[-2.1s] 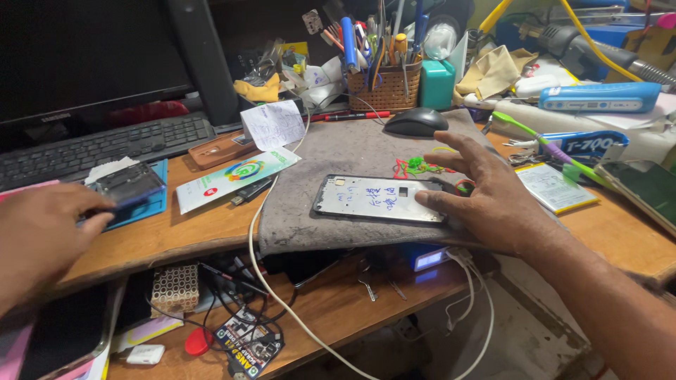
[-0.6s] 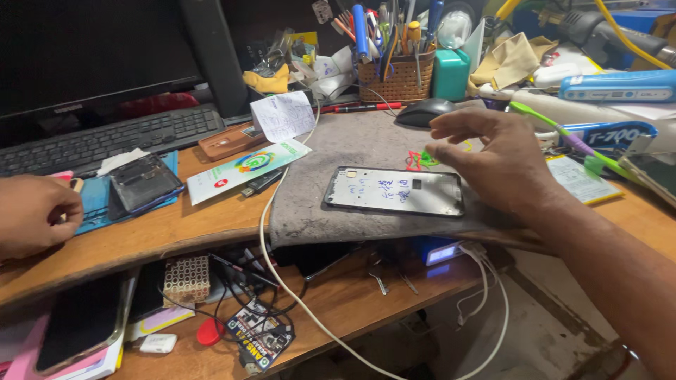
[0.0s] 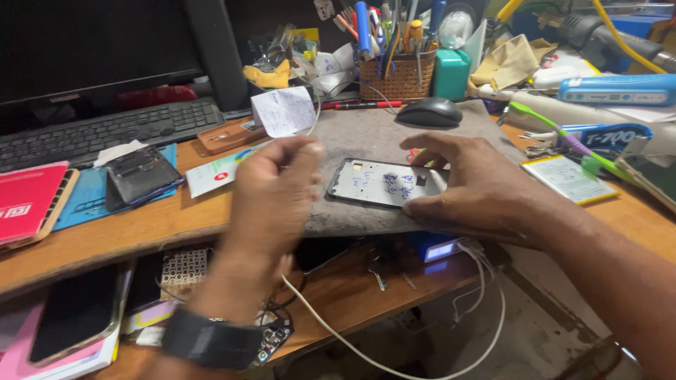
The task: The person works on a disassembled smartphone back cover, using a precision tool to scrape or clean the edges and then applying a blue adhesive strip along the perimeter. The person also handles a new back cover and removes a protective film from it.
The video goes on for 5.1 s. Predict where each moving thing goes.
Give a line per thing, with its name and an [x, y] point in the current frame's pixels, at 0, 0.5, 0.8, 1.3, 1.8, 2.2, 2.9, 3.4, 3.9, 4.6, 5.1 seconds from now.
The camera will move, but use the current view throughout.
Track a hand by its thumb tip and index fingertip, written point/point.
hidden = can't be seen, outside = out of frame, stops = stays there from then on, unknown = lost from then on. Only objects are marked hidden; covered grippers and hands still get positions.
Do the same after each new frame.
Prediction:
silver phone frame with blue handwriting: [389, 185] [406, 189] [406, 189] [397, 185] [406, 165] [405, 166] [403, 163] [403, 155] [399, 156] [405, 157] [400, 167]
left hand: [318, 147]/[322, 143] [373, 135]/[378, 132] [380, 140]/[387, 138] [341, 174]/[313, 178] [344, 136]/[336, 142] [353, 126]/[357, 133] [364, 133]/[359, 135] [371, 107]/[357, 105] [346, 99]/[353, 100] [354, 92]/[355, 107] [348, 106]/[349, 120]
right hand: [408, 207]/[408, 147] [398, 133]/[389, 135] [403, 134]/[394, 142] [411, 120]/[407, 125] [365, 120]/[364, 120] [369, 112]/[369, 114] [380, 101]/[378, 105] [374, 97]/[371, 97] [370, 90]/[371, 93] [372, 92]/[373, 93] [365, 110]/[366, 108]

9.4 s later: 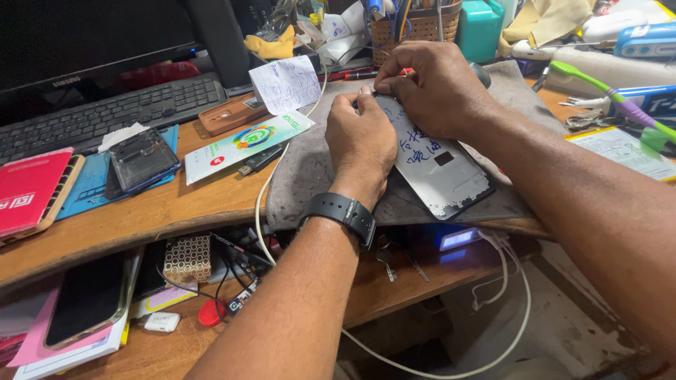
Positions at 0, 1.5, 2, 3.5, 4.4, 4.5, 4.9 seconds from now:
left hand: [366, 87]/[367, 102] [358, 80]/[374, 96] [368, 84]/[374, 98] [375, 91]/[380, 90] [364, 83]/[379, 95] stops
right hand: [385, 85]/[383, 84] [383, 79]/[383, 84] [393, 71]/[382, 76] [386, 77]/[388, 85] stops

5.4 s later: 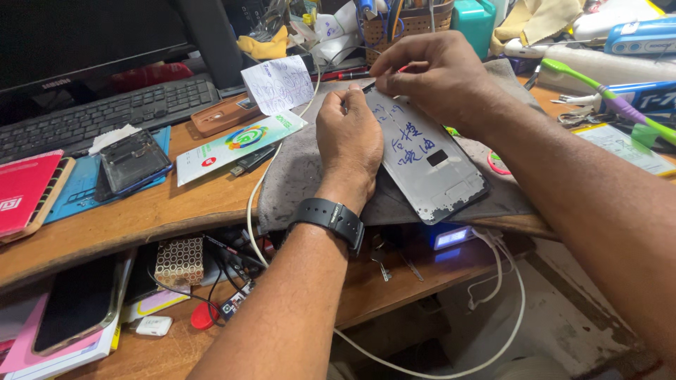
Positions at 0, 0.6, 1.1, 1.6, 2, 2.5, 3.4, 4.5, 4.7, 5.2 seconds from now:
left hand: [354, 83]/[368, 100] [336, 82]/[365, 93] [339, 82]/[365, 94] [339, 82]/[365, 92] [361, 82]/[367, 92] [361, 82]/[366, 92] [359, 84]/[368, 91] [361, 90]/[367, 89] stops

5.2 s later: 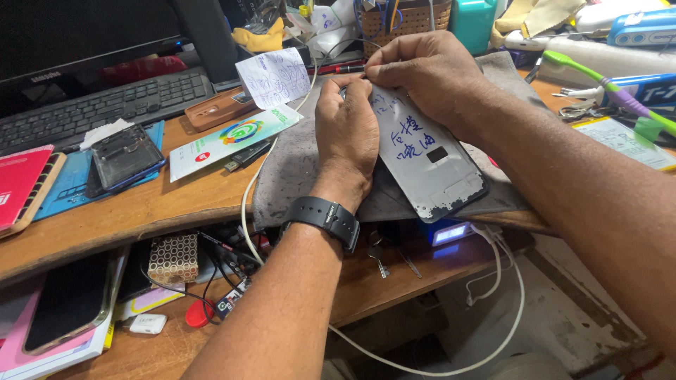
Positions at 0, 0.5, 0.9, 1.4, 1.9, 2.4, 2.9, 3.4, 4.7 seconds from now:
right hand: [370, 71]/[366, 73] [372, 73]/[368, 73] [374, 75]/[371, 73] [378, 77]/[379, 61] [389, 74]/[386, 59] [384, 73]/[380, 72] [380, 70]/[381, 75] [381, 76]/[383, 71] [512, 50]/[506, 47]

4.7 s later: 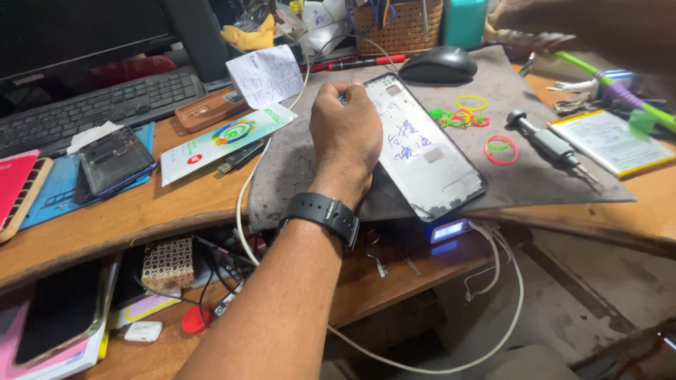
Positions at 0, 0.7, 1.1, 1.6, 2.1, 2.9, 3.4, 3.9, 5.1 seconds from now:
silver phone frame with blue handwriting: [412, 145] [399, 145] [398, 151] [408, 146] stops
small thin metal scraping tool: hidden hidden hidden hidden hidden [407, 59] [420, 63] [430, 65] [382, 69]
left hand: [356, 81]/[360, 93] [344, 79]/[349, 91] [349, 85]/[351, 99] [393, 98]/[379, 84] [385, 95]/[369, 81] [384, 89]/[369, 72] [370, 73]/[365, 84] [370, 71]/[365, 80] [371, 71]/[365, 70]
right hand: [498, 50]/[491, 48] [539, 224]/[543, 214] [568, 214]/[570, 202] [617, 180]/[616, 162] [445, 209]/[453, 198] [427, 56]/[434, 43] [388, 79]/[401, 45] [402, 77]/[404, 65] [391, 67]/[393, 67]

